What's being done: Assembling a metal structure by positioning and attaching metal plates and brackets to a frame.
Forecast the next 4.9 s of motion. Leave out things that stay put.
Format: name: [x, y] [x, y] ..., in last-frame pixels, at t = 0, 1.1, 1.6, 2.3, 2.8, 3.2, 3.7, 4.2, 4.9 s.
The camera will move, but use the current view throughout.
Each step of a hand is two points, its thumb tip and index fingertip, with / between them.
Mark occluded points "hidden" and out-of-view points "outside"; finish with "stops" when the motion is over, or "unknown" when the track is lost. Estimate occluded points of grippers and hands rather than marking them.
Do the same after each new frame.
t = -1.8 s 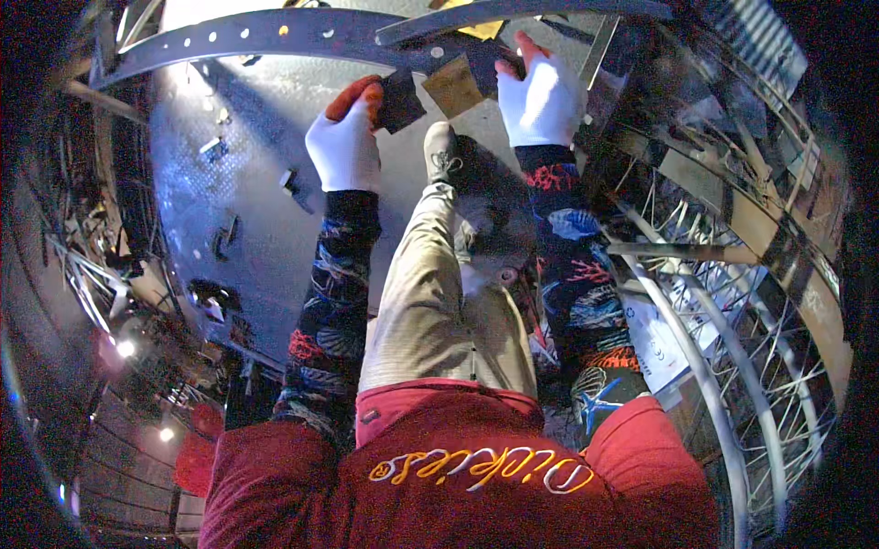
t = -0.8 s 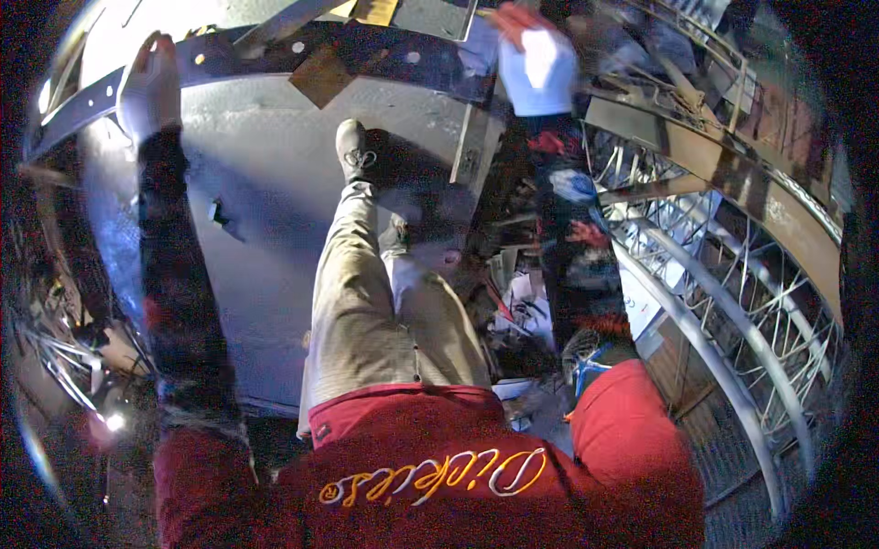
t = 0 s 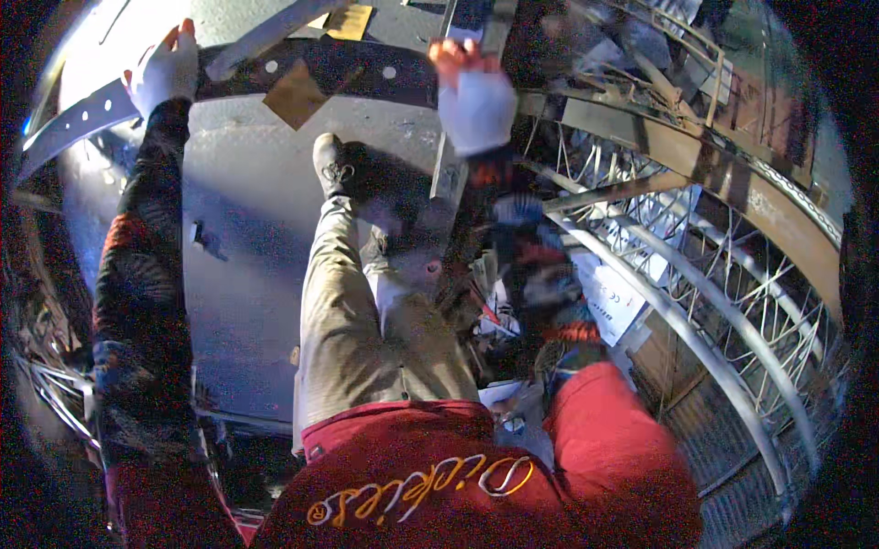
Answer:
small sandpaper piece, dark with brown backing: [450, 55] [462, 49] [474, 54] [456, 55] [477, 51] [476, 47] [357, 59] [350, 71] [305, 126]
left hand: [209, 17]/[198, 18] [201, 23]/[191, 24] [201, 24]/[186, 26] [203, 25]/[191, 28] [202, 25]/[190, 25] [201, 22]/[199, 28] [202, 22]/[194, 27] [254, 125]/[278, 116] [289, 121]/[295, 113]
right hand: [459, 67]/[458, 54] [469, 42]/[497, 48] [470, 54]/[506, 63] [479, 47]/[501, 59] [476, 58]/[512, 44] [482, 49]/[501, 33] [377, 65]/[389, 22] [369, 84]/[378, 64] [326, 133]/[323, 115]

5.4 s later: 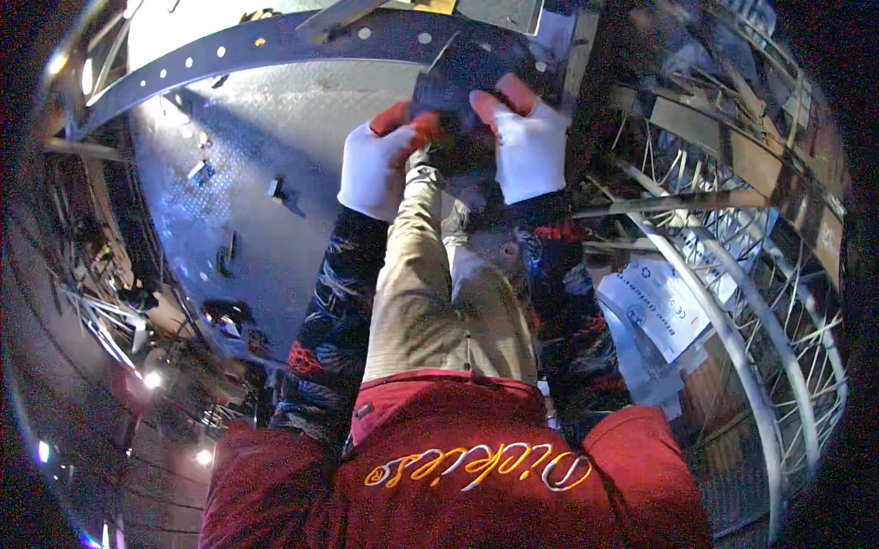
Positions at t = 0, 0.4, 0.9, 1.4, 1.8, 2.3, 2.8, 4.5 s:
small sandpaper piece, dark with brown backing: [430, 110] [436, 115] [451, 115] [466, 116] [460, 106] [336, 32] outside hidden
folded brown and black sandpaper: [467, 75] [461, 83] [477, 122] [531, 69] [484, 105] [569, 43] [554, 22] [544, 39]
left hand: [420, 120]/[428, 101] [430, 122]/[432, 104] [458, 147]/[476, 121] [448, 118]/[453, 93] [451, 118]/[453, 91] [493, 59]/[512, 31] outside [263, 13]/outside
right hand: [476, 99]/[492, 92] [473, 126]/[480, 98] [498, 130]/[489, 75] [508, 117]/[508, 95] [479, 121]/[476, 98] [592, 51]/[599, 36] [564, 46]/[556, 25] [540, 52]/[532, 26]

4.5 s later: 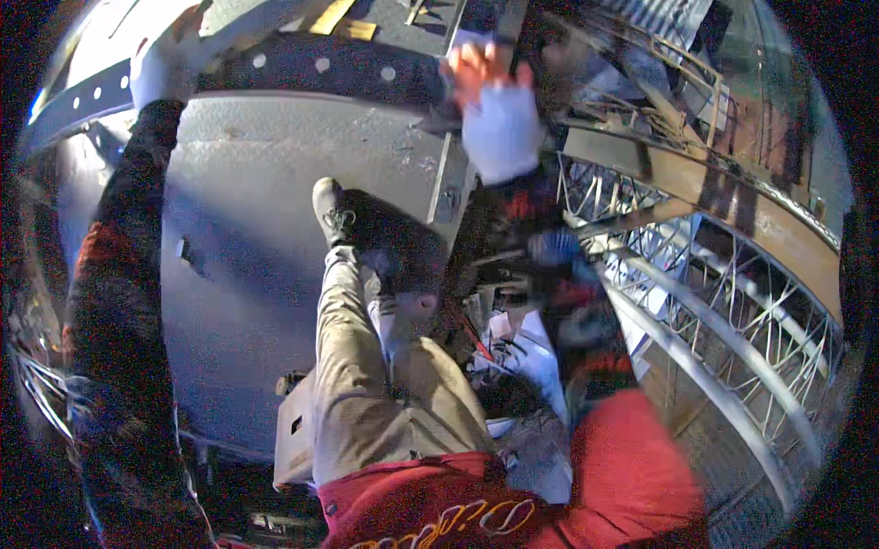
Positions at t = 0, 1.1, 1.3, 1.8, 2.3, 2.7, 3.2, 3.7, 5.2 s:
folded brown and black sandpaper: [460, 71] [466, 47] [457, 70] [446, 80] [448, 68] [437, 70] [460, 61] [474, 61] [471, 63]
left hand: [187, 46]/[186, 30] [200, 42]/[199, 27] [198, 39]/[198, 23] [209, 34]/[213, 19] [199, 42]/[205, 20] [201, 26]/[208, 17] [213, 15]/[219, 4] [198, 48]/[197, 32] [214, 34]/[209, 20]
right hand: [455, 87]/[449, 59] [462, 80]/[453, 57] [459, 86]/[446, 60] [471, 89]/[464, 62] [448, 87]/[457, 46] [430, 120]/[443, 51] [465, 77]/[455, 47] [475, 76]/[468, 56] [487, 89]/[478, 61]

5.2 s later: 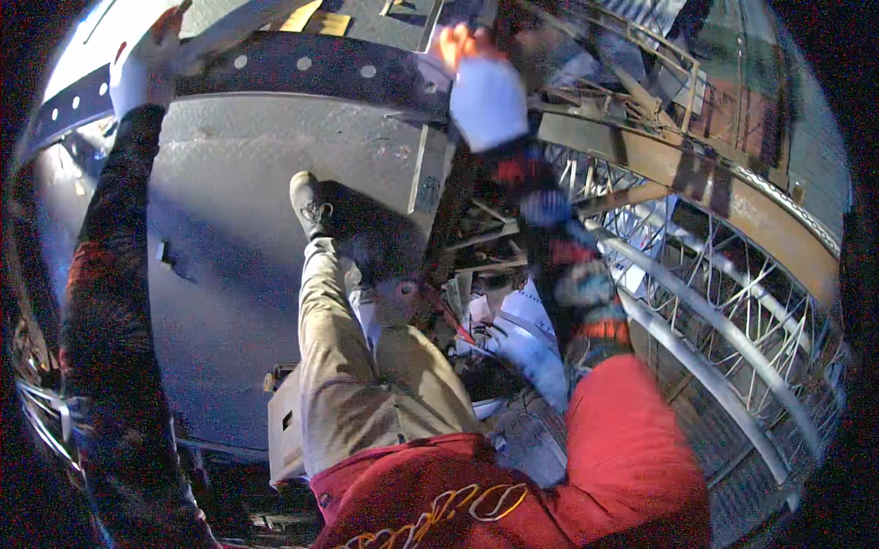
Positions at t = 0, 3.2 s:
folded brown and black sandpaper: [450, 48] [368, 256]
right hand: [466, 74]/[457, 46] [367, 246]/[366, 243]

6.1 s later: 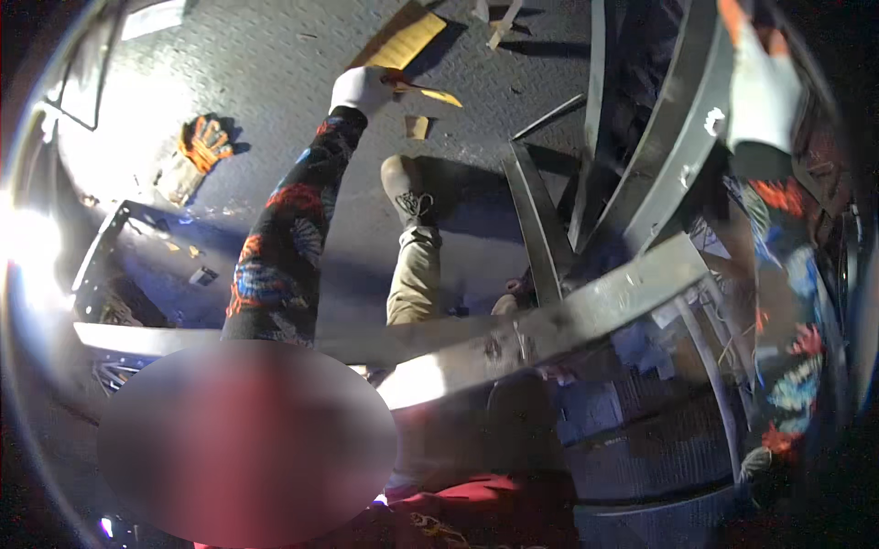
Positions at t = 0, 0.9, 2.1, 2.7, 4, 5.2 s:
large yellow-backed sandpaper sheet: [427, 93] [570, 433] [565, 313] [607, 273] [611, 252] [558, 306]
left hand: [396, 83]/[399, 78] [559, 470]/[597, 452] [348, 261]/[324, 240] [377, 294]/[330, 250] [403, 313]/[354, 258] [359, 283]/[322, 247]
right hand: [730, 12]/[745, 10] [617, 473]/[587, 423] [554, 316]/[572, 301] [568, 298]/[589, 276] [573, 291]/[603, 260] [540, 316]/[551, 299]

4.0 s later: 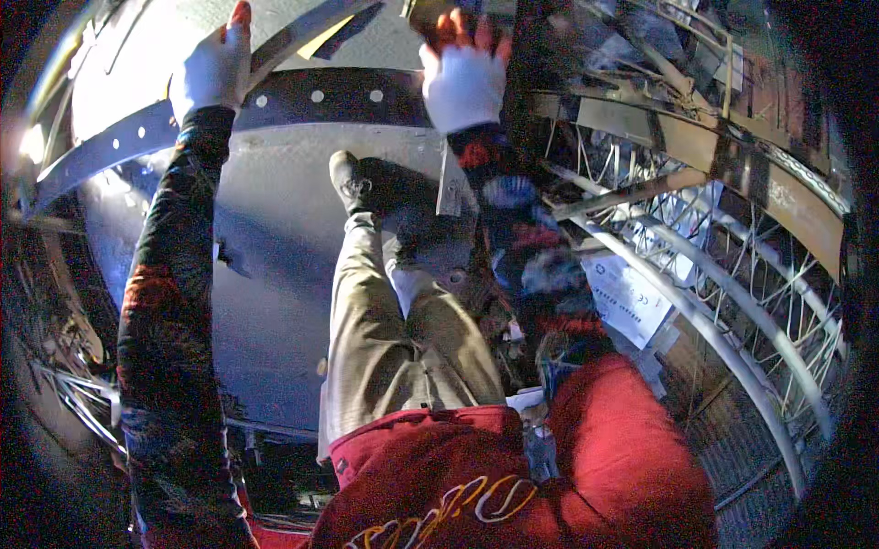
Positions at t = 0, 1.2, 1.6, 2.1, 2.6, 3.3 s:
large yellow-backed sandpaper sheet: [442, 16] [422, 98] [422, 121] [427, 69] [455, 39] [440, 30]
left hand: [259, 5]/[245, 35] [241, 28]/[229, 42] [256, 14]/[241, 38] [250, 42]/[228, 23] [250, 12]/[232, 39] [246, 15]/[226, 31]
right hand: [430, 74]/[452, 46] [410, 122]/[410, 84] [428, 127]/[435, 86] [433, 106]/[440, 82] [479, 58]/[464, 37] [448, 111]/[452, 104]

